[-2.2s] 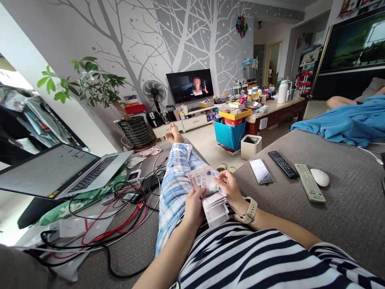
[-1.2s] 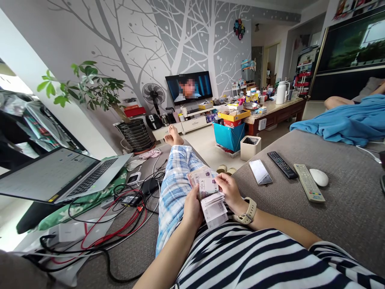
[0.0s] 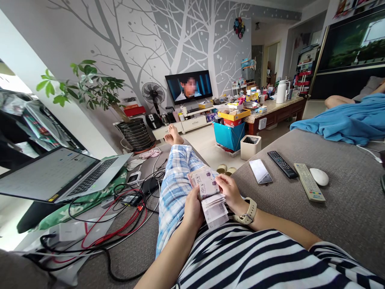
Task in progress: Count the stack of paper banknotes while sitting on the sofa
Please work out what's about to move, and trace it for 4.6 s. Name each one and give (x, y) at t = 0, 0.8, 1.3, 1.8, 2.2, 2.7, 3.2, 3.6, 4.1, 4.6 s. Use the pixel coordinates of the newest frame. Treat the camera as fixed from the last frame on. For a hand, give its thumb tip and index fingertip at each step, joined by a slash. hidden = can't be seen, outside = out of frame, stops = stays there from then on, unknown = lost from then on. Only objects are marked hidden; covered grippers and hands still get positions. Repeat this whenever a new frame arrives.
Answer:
right hand: (215, 178)/(218, 187) (213, 178)/(216, 185) (214, 179)/(217, 179) (215, 177)/(218, 183) (216, 177)/(218, 183) (216, 176)/(217, 183) (216, 177)/(217, 185) stops

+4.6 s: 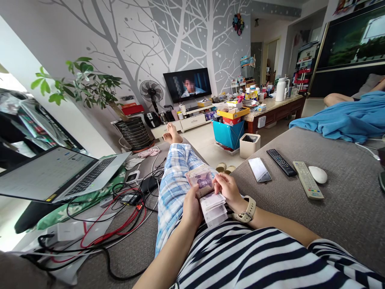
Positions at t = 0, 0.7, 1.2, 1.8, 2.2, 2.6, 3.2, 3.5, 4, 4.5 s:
right hand: (215, 174)/(214, 185) (214, 176)/(216, 181) (215, 175)/(216, 183) (215, 175)/(217, 183) (215, 175)/(218, 185) (215, 175)/(214, 184) (210, 179)/(216, 177) (213, 177)/(216, 182) stops

